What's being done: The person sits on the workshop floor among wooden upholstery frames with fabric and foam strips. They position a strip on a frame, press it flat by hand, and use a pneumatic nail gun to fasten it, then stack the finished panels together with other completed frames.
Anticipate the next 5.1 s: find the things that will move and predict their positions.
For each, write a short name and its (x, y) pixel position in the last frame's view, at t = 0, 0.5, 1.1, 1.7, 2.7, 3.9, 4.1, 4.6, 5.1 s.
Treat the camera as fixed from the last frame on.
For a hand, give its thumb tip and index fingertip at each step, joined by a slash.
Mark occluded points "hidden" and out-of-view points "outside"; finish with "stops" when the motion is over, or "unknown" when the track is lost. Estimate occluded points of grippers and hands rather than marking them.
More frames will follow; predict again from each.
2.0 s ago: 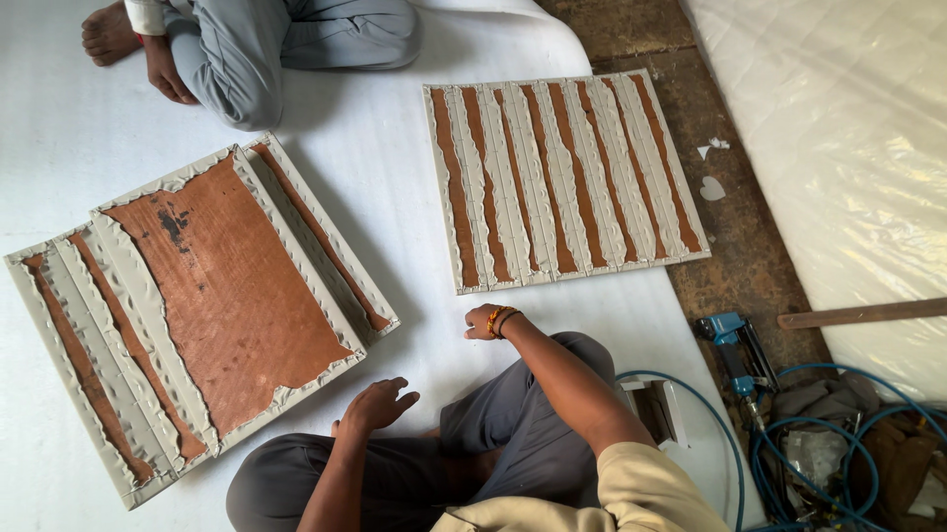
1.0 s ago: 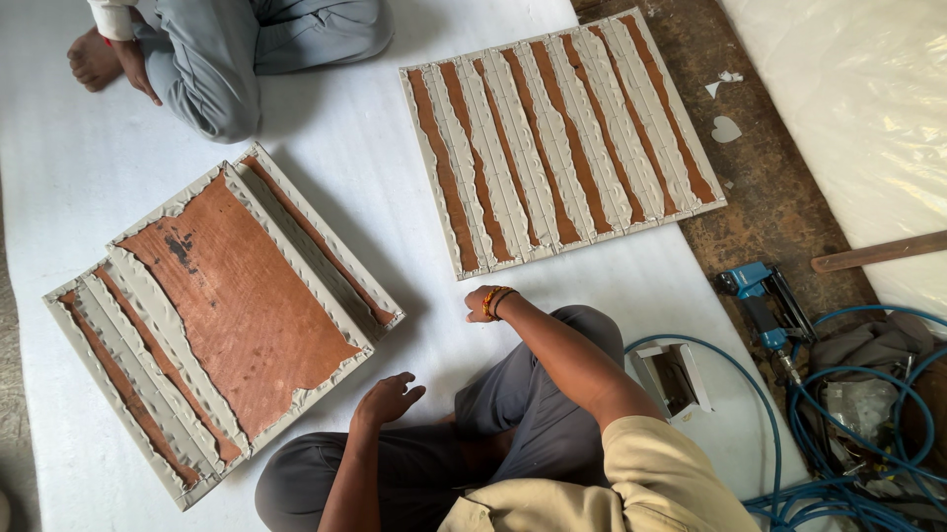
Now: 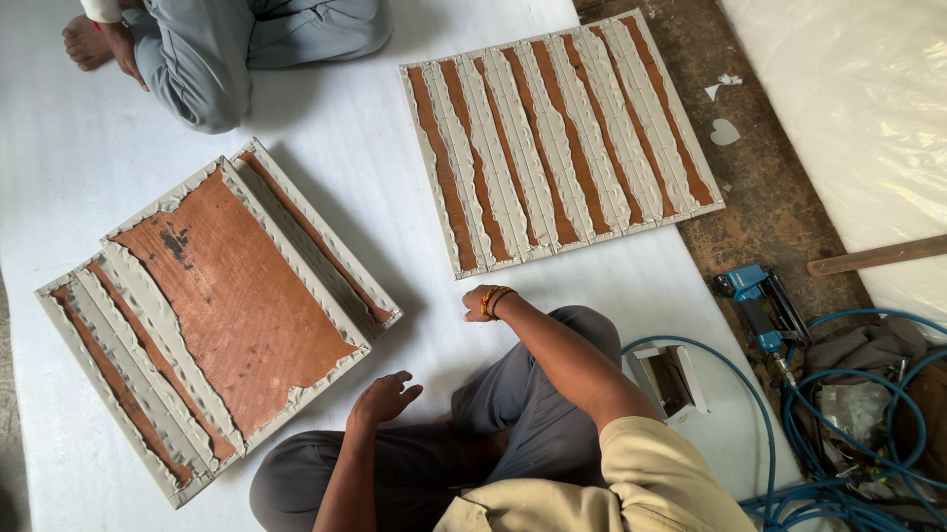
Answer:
narrow wooden slat wrapped in grey fabric: hidden hidden hidden hidden (376, 183) (425, 225) (426, 224) (419, 194) (418, 193)
right hand: (461, 322)/(469, 310) (461, 321)/(468, 309) (461, 319)/(468, 307) (483, 263)/(490, 255) (488, 232)/(489, 228) (471, 269)/(471, 279) (469, 270)/(472, 280) (463, 269)/(467, 274) (460, 270)/(466, 272)

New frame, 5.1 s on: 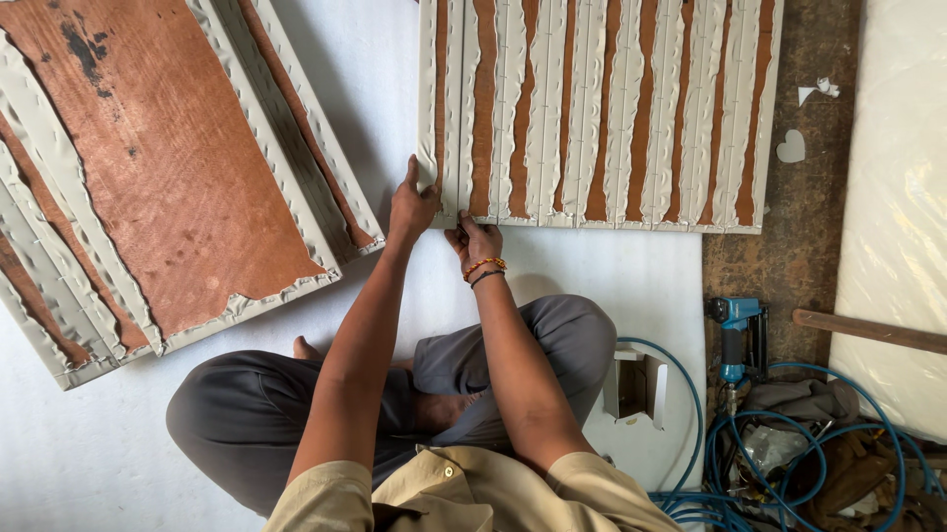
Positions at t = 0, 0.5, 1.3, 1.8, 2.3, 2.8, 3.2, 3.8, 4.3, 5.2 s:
brown board with grey fabric edging and black marks: (160, 163) (160, 163) (160, 163) (160, 163) (160, 163) (160, 163) (160, 163) (160, 163) (160, 163) (180, 155)
narrow wooden slat wrapped in grey fabric: (441, 92) (434, 80) (408, 26) stops
left hand: (436, 183)/(409, 146) (439, 193)/(409, 176) (467, 349)/(462, 340) (463, 345)/(458, 334) (384, 318)/(372, 305) (422, 357)/(410, 342) (405, 368)/(398, 351) (415, 359)/(411, 358) (407, 376)/(400, 364) (136, 246)/(100, 262)
right hand: (462, 203)/(467, 207) (454, 208)/(450, 207) (407, 272)/(418, 265) (400, 308)/(414, 304) (386, 335)/(400, 326) (378, 375)/(391, 359) (369, 405)/(380, 386) (389, 314)/(404, 297) (560, 305)/(571, 296) (425, 282)/(431, 256)

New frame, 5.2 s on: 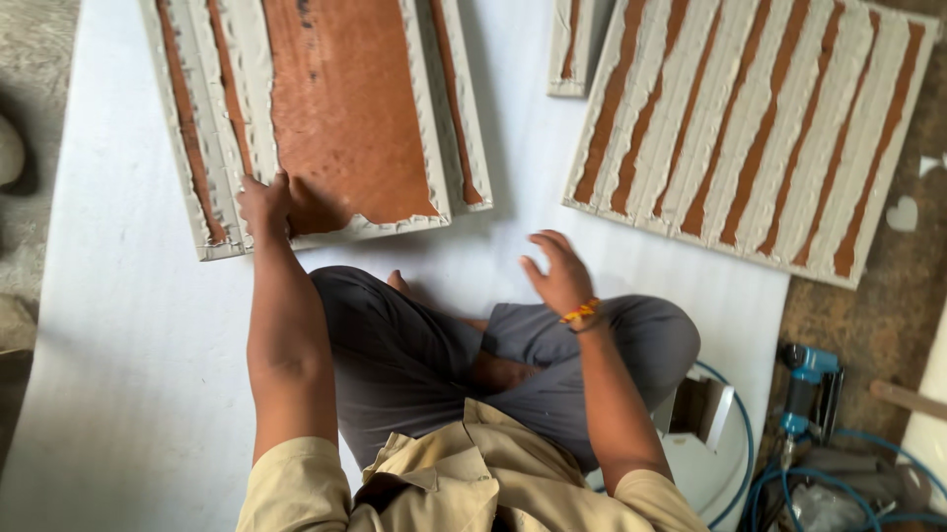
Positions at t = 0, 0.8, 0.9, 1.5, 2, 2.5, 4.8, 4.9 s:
square wooden panel with many grey fabric stripes: (747, 126) (747, 126) (747, 126) (747, 126) (720, 130) (730, 121) (616, 179) (621, 168)
brown board with grey fabric edging and black marks: (348, 96) (297, 77) (308, 79) (330, 91) stops
left hand: (287, 165)/(252, 172) (235, 150)/(235, 187) (241, 153)/(240, 186) (321, 169)/(311, 155) (541, 173)/(527, 169) (596, 134)/(572, 160) unknown
right hand: (522, 259)/(534, 237) (397, 196)/(421, 165) (397, 202)/(418, 168) (722, 188)/(718, 194) (760, 251)/(744, 251) (759, 231)/(742, 224) (693, 394)/(718, 385) (688, 398)/(712, 389)

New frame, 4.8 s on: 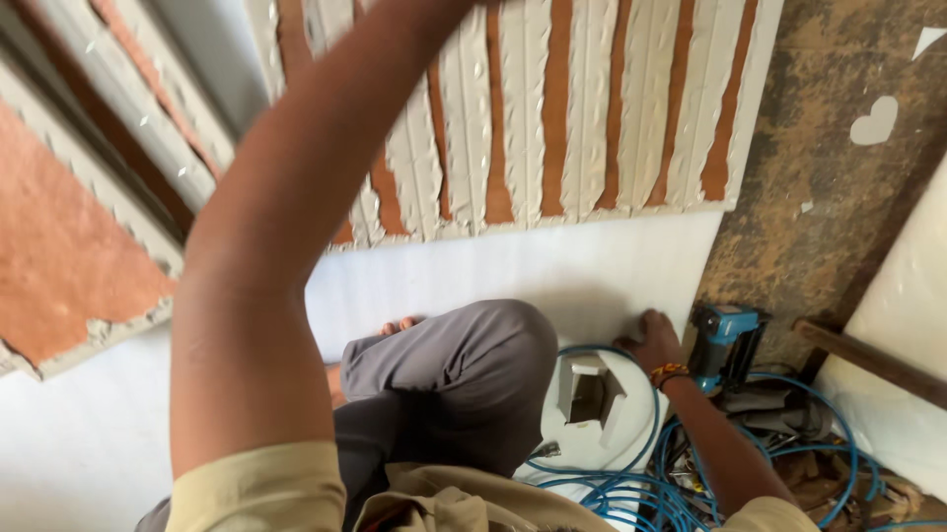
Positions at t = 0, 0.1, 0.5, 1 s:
square wooden panel with many grey fabric stripes: (518, 81) (515, 73) (497, 14) (513, 15)
right hand: (615, 340)/(642, 329) (611, 346)/(636, 333) (592, 342)/(614, 325) (579, 336)/(605, 314)

